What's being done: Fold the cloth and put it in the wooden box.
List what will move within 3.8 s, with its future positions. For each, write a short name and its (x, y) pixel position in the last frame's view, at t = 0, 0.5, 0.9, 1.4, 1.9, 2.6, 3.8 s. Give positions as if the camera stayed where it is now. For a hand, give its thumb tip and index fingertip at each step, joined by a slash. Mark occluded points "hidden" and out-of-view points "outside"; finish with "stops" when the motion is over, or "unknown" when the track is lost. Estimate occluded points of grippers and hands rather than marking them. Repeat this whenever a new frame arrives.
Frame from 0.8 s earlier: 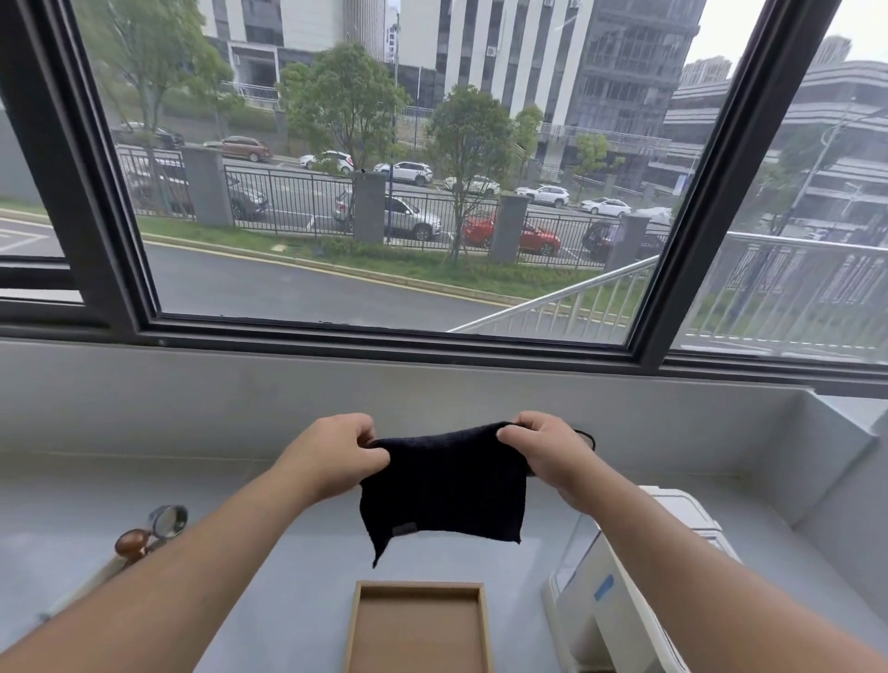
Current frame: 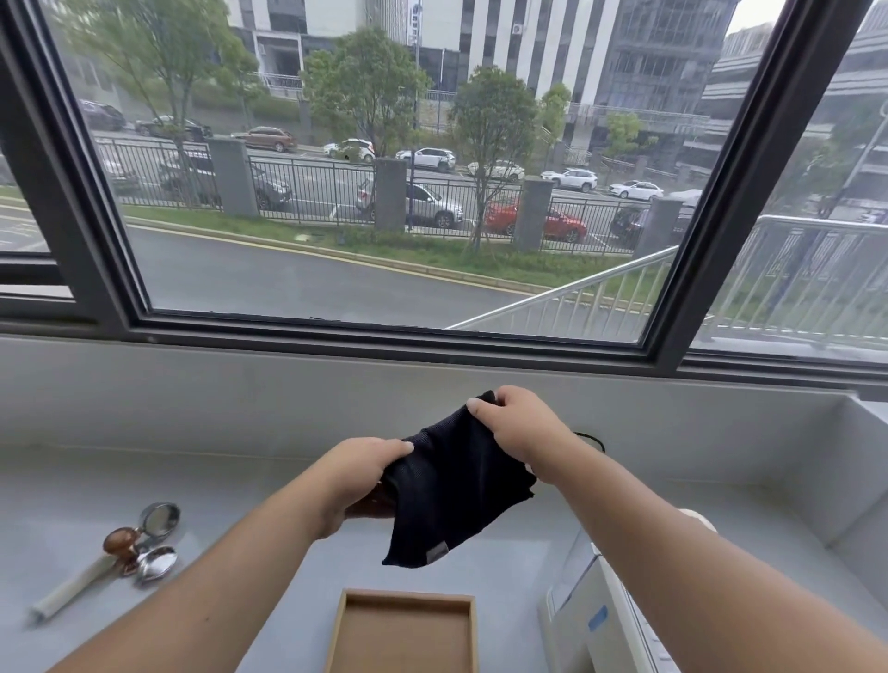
black cloth: (452, 480) (450, 477) (441, 485) (436, 466) (444, 451) (425, 545) outside
left hand: (408, 451)/(414, 471) (419, 439)/(443, 447) (428, 481)/(406, 420) (429, 448)/(435, 434) (422, 434)/(427, 424) (390, 533)/(395, 521) (360, 656)/(357, 644)
right hand: (471, 399)/(487, 421) (425, 467)/(439, 441) (446, 460)/(424, 450) (450, 420)/(453, 439) (472, 435)/(468, 424) (460, 537)/(450, 523) (447, 660)/(442, 644)

